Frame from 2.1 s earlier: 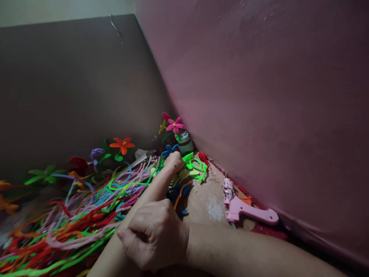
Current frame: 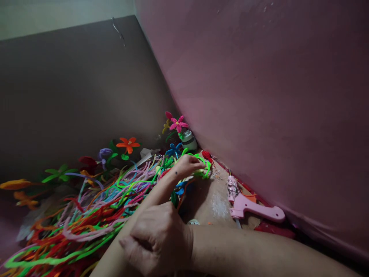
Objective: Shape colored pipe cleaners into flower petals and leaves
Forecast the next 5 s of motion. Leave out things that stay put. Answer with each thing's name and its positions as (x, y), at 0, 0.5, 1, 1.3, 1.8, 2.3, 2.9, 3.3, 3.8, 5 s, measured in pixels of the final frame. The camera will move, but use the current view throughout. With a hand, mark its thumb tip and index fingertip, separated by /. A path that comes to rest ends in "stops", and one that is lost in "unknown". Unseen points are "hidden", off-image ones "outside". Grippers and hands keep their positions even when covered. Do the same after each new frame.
orange pipe cleaner: (182, 199) (178, 208) (174, 219) (174, 222) (166, 219) outside outside (69, 271) (68, 230) hidden
neon green pipe cleaner leaves: (203, 166) hidden hidden hidden (195, 164) stops
right hand: (122, 246)/(138, 252) (124, 234)/(142, 244) (139, 164)/(144, 188) (133, 177)/(144, 210) (187, 210)/(184, 209) unknown

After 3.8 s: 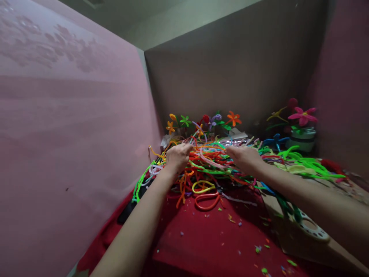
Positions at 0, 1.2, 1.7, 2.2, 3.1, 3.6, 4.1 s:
dark green pipe cleaner leaf: (283, 203) (283, 203) (283, 203) (283, 203) (275, 179) (302, 154) (303, 150)
left hand: (189, 151)/(192, 151) (208, 165)/(208, 146) (234, 161)/(236, 162) (237, 170)/(240, 170) (234, 178)/(235, 181) stops
right hand: (228, 154)/(228, 155) (232, 175)/(227, 166) (249, 204)/(247, 206) (328, 148)/(312, 152) (288, 193)/(280, 183) (312, 168)/(301, 160) (306, 163)/(300, 161)

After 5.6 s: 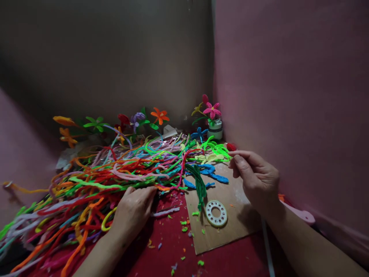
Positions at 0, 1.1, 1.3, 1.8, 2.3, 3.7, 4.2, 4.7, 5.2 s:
dark green pipe cleaner leaf: (195, 175) (181, 173) (186, 162) (186, 167) (188, 171) stops
dark green pipe cleaner leaf with stem: (200, 183) (192, 174) (196, 167) (196, 168) (197, 171) (197, 171) stops
right hand: (237, 159)/(229, 155) (200, 205)/(193, 206) (202, 198)/(192, 199) (199, 192)/(190, 190) (199, 197)/(192, 198) (206, 200)/(193, 198) (219, 177)/(207, 175) (245, 168)/(236, 166) (235, 196)/(223, 193)

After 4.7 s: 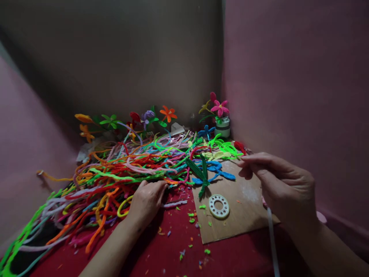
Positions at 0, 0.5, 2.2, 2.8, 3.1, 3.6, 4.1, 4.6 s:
neon green pipe cleaner leaves: (225, 148) (225, 148) (219, 144) (226, 149) (222, 149) (221, 147) (221, 148) (223, 144)
right hand: (252, 164)/(243, 162) (241, 191)/(230, 187) (225, 161)/(221, 161) (234, 145)/(231, 144) (232, 156)/(229, 150) (229, 151)/(229, 147) (229, 151)/(228, 149) (233, 148)/(232, 149)

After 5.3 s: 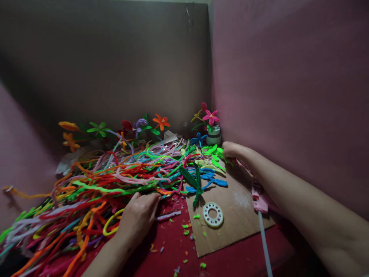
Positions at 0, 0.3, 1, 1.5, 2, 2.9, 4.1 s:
left hand: (160, 200)/(160, 202) (160, 200)/(159, 203) (160, 200)/(160, 202) (160, 200)/(160, 201) (159, 200)/(160, 201) (116, 188)/(120, 185) (85, 211)/(92, 206)
right hand: (226, 160)/(225, 162) (225, 160)/(225, 161) (205, 168)/(202, 172) (210, 185)/(207, 188) (210, 188)/(206, 188) (166, 269)/(164, 270) (129, 229)/(118, 220)

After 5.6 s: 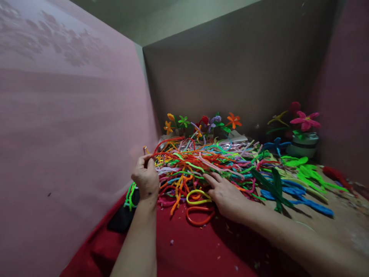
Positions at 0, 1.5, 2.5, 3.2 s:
red pipe cleaner: (163, 143) (249, 175) (262, 179) (264, 187)
left hand: (154, 158)/(155, 156) (223, 187)/(223, 189) (227, 190)/(228, 191) (229, 191)/(234, 192)
right hand: (214, 200)/(211, 199) (257, 167)/(253, 169) (246, 181)/(245, 185) (241, 196)/(233, 193)

